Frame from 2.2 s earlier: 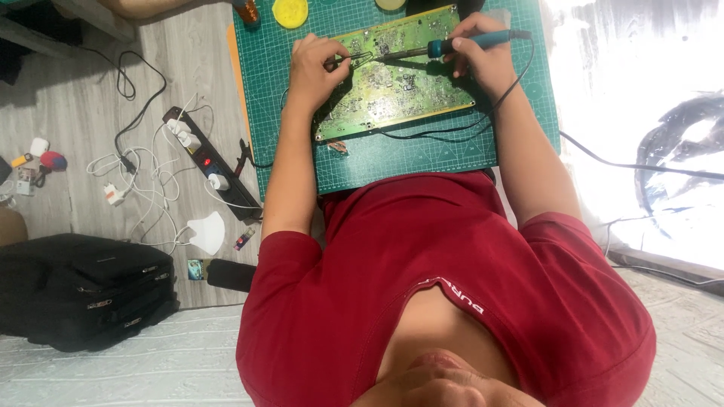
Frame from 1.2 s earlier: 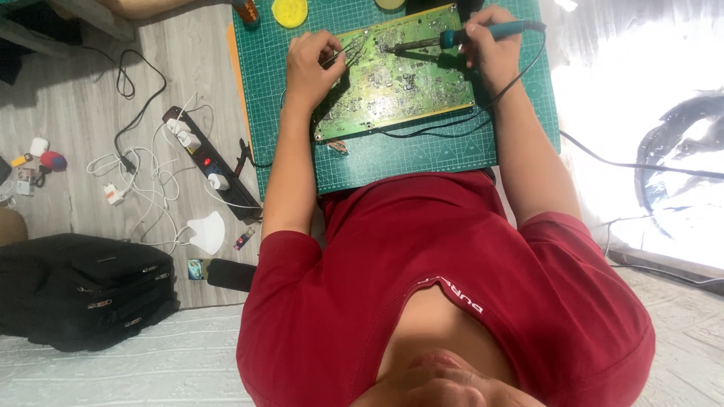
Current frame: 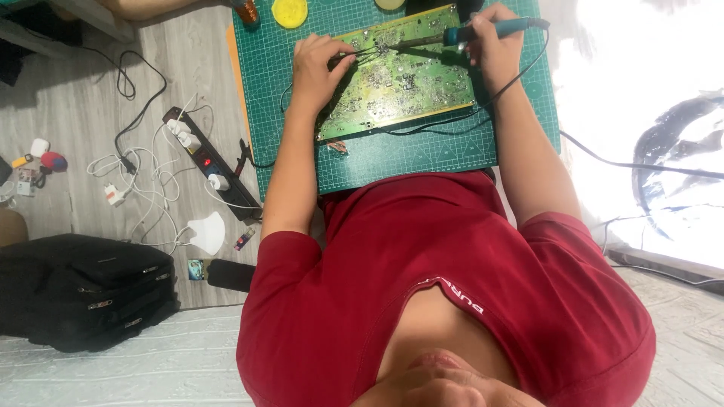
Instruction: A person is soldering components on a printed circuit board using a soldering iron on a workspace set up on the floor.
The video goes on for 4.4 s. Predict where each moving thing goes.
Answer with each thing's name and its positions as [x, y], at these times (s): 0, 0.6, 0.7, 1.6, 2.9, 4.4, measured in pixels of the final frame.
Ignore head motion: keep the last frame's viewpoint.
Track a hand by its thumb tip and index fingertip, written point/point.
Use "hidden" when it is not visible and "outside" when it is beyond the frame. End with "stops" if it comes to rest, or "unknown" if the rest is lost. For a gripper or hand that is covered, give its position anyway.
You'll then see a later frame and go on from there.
teal-handled soldering iron: [458, 35] [461, 35] [464, 35] [466, 42] [465, 50] [474, 46]
black metal tweezers: [352, 53] [352, 52] [351, 52] [368, 70] [360, 74] [366, 72]
left hand: [354, 58]/[351, 53] [356, 55]/[352, 53] [355, 53]/[352, 52] [372, 72]/[369, 68] [360, 77]/[360, 74] [369, 77]/[371, 70]
right hand: [477, 20]/[475, 28] [476, 24]/[478, 28] [482, 21]/[481, 26] [484, 23]/[477, 32] [462, 45]/[464, 43] [468, 45]/[471, 43]

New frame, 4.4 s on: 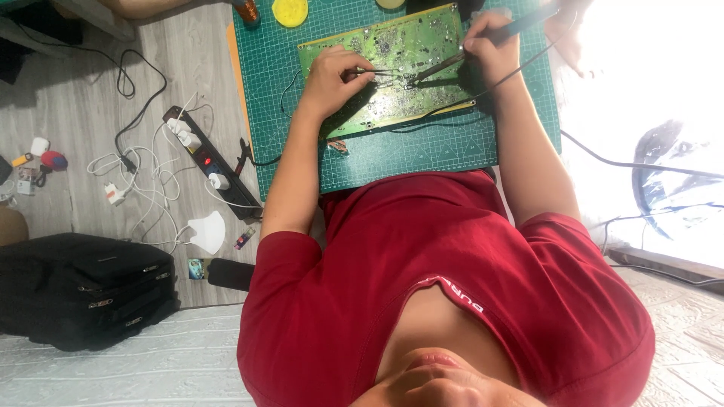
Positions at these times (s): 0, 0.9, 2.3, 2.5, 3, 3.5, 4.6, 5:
teal-handled soldering iron: [475, 46] [474, 47] [523, 40] [523, 39] [521, 40] [518, 38] stops
left hand: [371, 77]/[372, 70] [380, 84]/[379, 84] [366, 68]/[364, 65] [366, 68]/[365, 64] [372, 73]/[370, 67] stops
right hand: [469, 46]/[472, 43] [461, 49]/[462, 45] [514, 23]/[511, 36] [513, 22]/[511, 37] [512, 22]/[509, 34] [506, 20]/[504, 31] [498, 24]/[500, 27] [499, 24]/[499, 29]

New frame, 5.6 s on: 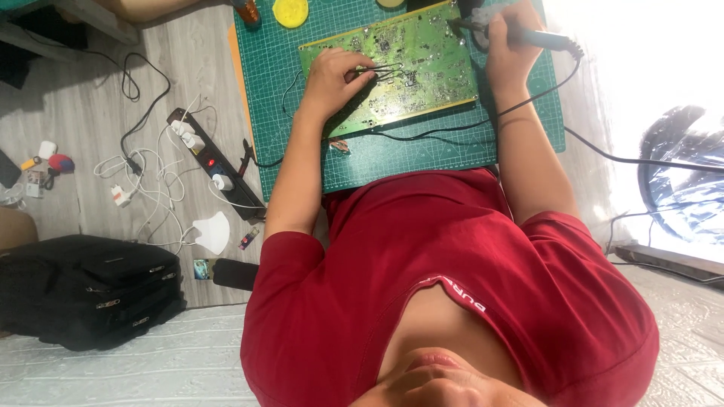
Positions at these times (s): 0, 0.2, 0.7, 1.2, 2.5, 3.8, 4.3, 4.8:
teal-handled soldering iron: [514, 34] [514, 34] [511, 35] [504, 37] [500, 40] [463, 48] [457, 49] [454, 50]
black metal tweezers: [372, 69] [372, 69] [361, 58] [356, 50] stops
left hand: [370, 75]/[371, 67] [371, 75]/[371, 66] [362, 61]/[363, 58] [353, 53]/[355, 48] stops
right hand: [496, 20]/[497, 22] [496, 19]/[495, 21] [493, 19]/[495, 22] [485, 25]/[487, 25] [479, 24]/[481, 26] [445, 48]/[453, 40] [440, 51]/[447, 42] [437, 56]/[445, 43]

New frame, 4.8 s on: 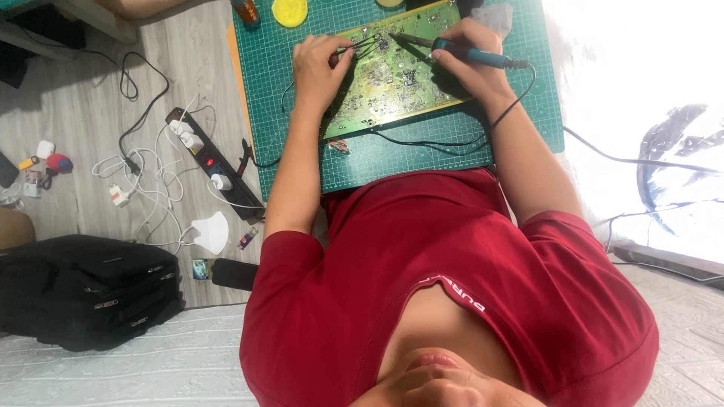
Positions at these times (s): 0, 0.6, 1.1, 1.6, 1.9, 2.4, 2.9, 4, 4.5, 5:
teal-handled soldering iron: [452, 47] [455, 42] [452, 34] [444, 38] [440, 40] stops
black metal tweezers: [352, 45] [352, 44] [336, 34] [345, 40] [347, 40] stops
left hand: [351, 50]/[351, 45] [353, 46]/[352, 42] [335, 36]/[336, 35] [341, 42]/[342, 38] [344, 42]/[344, 42] [345, 43]/[345, 42] [345, 42]/[344, 37] [349, 39]/[345, 35] stops
right hand: [435, 53]/[443, 41] [452, 43]/[452, 32] [457, 38]/[459, 26] [446, 45]/[449, 32] stops

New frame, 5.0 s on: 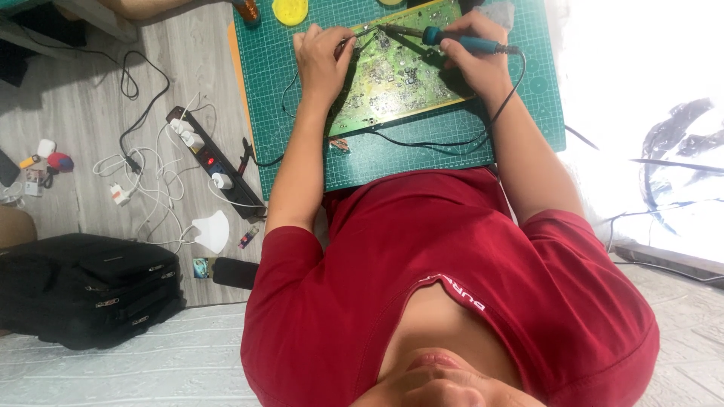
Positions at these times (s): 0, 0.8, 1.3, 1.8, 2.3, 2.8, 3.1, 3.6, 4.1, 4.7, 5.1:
teal-handled soldering iron: [441, 37] [446, 36] [446, 35] [459, 26] [440, 13] [443, 20] [441, 20] [440, 21] stops
black metal tweezers: [354, 37] [356, 37] [356, 34] [345, 33] [318, 41] [337, 40] stops
left hand: [354, 37]/[354, 34] [355, 38]/[352, 34] [357, 37]/[352, 36] [343, 35]/[342, 30] [312, 44]/[314, 42] [328, 47]/[332, 37] [336, 41]/[337, 34] stops
right hand: [444, 45]/[448, 34] [448, 39]/[451, 33] [446, 39]/[451, 30] [457, 28]/[467, 16] [451, 3]/outside [458, 12]/[456, 13] [455, 14]/[454, 10] [452, 16]/[452, 12] [452, 16]/[449, 12] stops

